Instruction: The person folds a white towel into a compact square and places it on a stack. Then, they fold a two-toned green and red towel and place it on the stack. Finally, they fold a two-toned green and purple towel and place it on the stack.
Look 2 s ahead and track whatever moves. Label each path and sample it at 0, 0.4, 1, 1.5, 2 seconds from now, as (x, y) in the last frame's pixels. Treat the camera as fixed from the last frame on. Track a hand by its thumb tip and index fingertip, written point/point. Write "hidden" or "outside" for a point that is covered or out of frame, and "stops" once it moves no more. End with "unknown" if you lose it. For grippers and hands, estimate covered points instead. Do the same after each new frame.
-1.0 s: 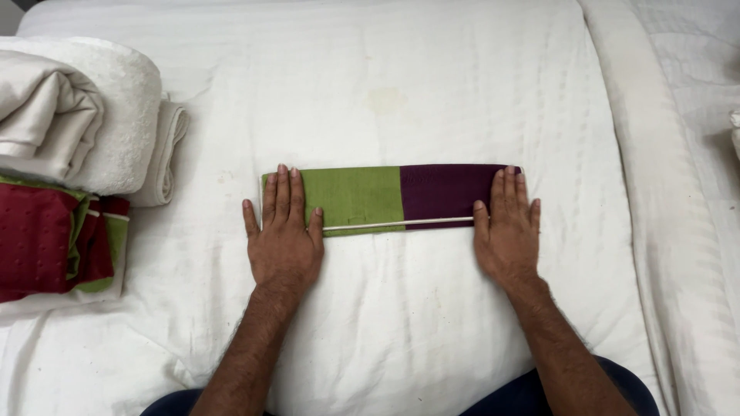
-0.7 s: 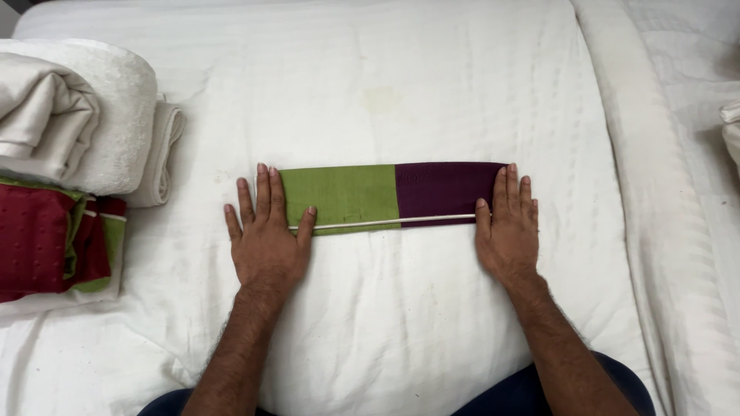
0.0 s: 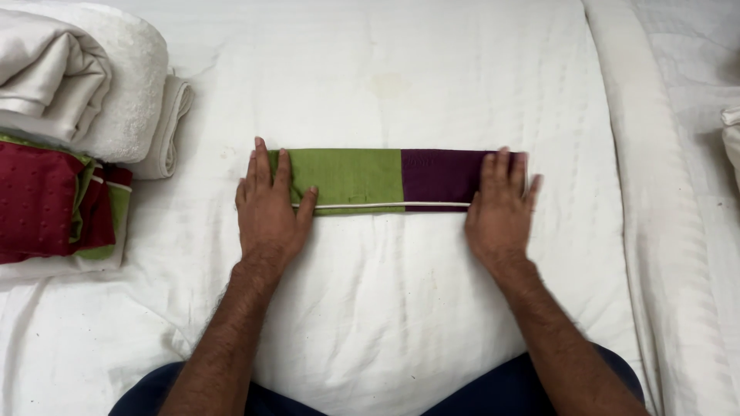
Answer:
green and purple towel: (395, 180) (395, 171) (368, 168) (379, 169) (388, 173)
left hand: (308, 188)/(277, 150) (278, 181)/(245, 161) (256, 162)/(249, 157) (293, 137)/(299, 132) (311, 153)/(312, 134)
right hand: (476, 192)/(494, 156) (359, 197)/(337, 151) (295, 145)/(293, 120) (329, 137)/(298, 152) (348, 155)/(355, 142)

